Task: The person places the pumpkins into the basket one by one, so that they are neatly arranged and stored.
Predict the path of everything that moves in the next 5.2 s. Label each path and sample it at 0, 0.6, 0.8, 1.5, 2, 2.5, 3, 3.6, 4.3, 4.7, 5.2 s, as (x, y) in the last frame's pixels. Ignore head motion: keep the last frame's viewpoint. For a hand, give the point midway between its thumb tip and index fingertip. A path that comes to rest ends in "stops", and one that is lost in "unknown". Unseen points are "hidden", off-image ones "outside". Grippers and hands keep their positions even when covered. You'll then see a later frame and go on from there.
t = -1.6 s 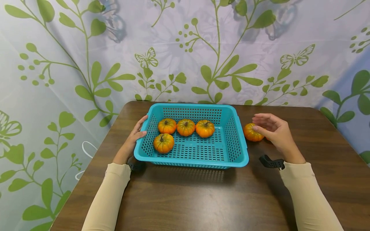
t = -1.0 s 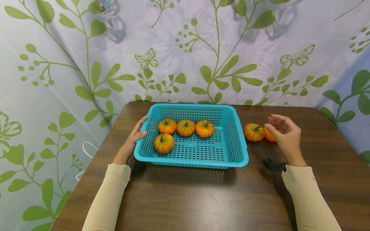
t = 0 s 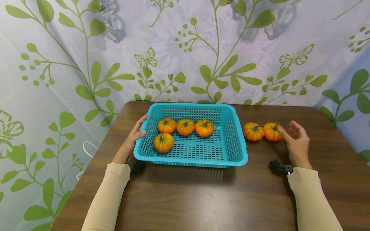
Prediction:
small orange pumpkin: (273, 132) (274, 131) (274, 131) (275, 130) (277, 129) (277, 126) (276, 120) (271, 118) (265, 118) (259, 119) (252, 120)
right hand: (288, 125) (283, 129) (282, 130) (283, 129) (285, 128) (285, 124) (285, 119) (280, 117) (273, 116) (267, 118) (260, 120)

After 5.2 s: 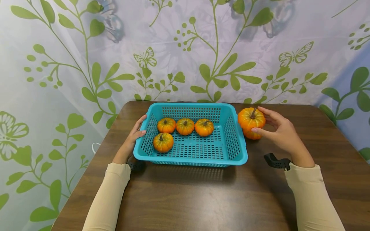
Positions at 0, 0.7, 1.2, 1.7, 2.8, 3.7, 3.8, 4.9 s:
small orange pumpkin: (251, 119) (238, 125) (227, 129) (216, 129) (197, 133) (191, 138) (191, 138) (184, 143)
right hand: (259, 119) (245, 124) (234, 127) (223, 127) (202, 130) (195, 135) (194, 135) (189, 139)

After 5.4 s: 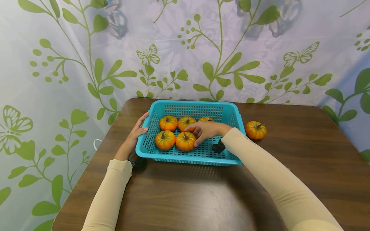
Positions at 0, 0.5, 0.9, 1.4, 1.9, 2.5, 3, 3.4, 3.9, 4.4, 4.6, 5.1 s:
right hand: (191, 137) (195, 129) (197, 122) (202, 111) (213, 108) (229, 107) (250, 107) (262, 110) (274, 113) (272, 121) (271, 123) (265, 126)

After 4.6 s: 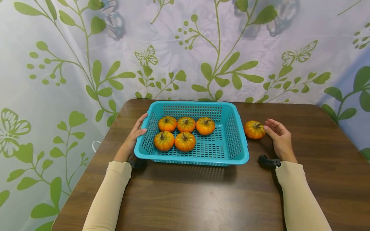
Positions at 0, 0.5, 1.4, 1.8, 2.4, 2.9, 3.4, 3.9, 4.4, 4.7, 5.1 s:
small orange pumpkin: (254, 130) (254, 130) (255, 129) (256, 129) (258, 126) (258, 121) (258, 118) (253, 117) (244, 121) (237, 124) (230, 126)
right hand: (270, 123) (264, 126) (261, 128) (263, 127) (265, 124) (266, 120) (266, 117) (261, 116) (252, 120) (245, 123) (238, 127)

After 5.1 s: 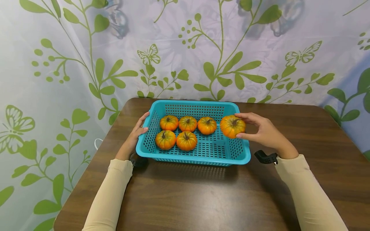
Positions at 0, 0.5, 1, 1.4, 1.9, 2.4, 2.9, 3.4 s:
small orange pumpkin: (232, 126) (224, 133) (218, 136) (216, 137) (213, 141) (210, 143) stops
right hand: (240, 127) (231, 132) (223, 134) (219, 136) (217, 140) (216, 141) (215, 140) (217, 134)

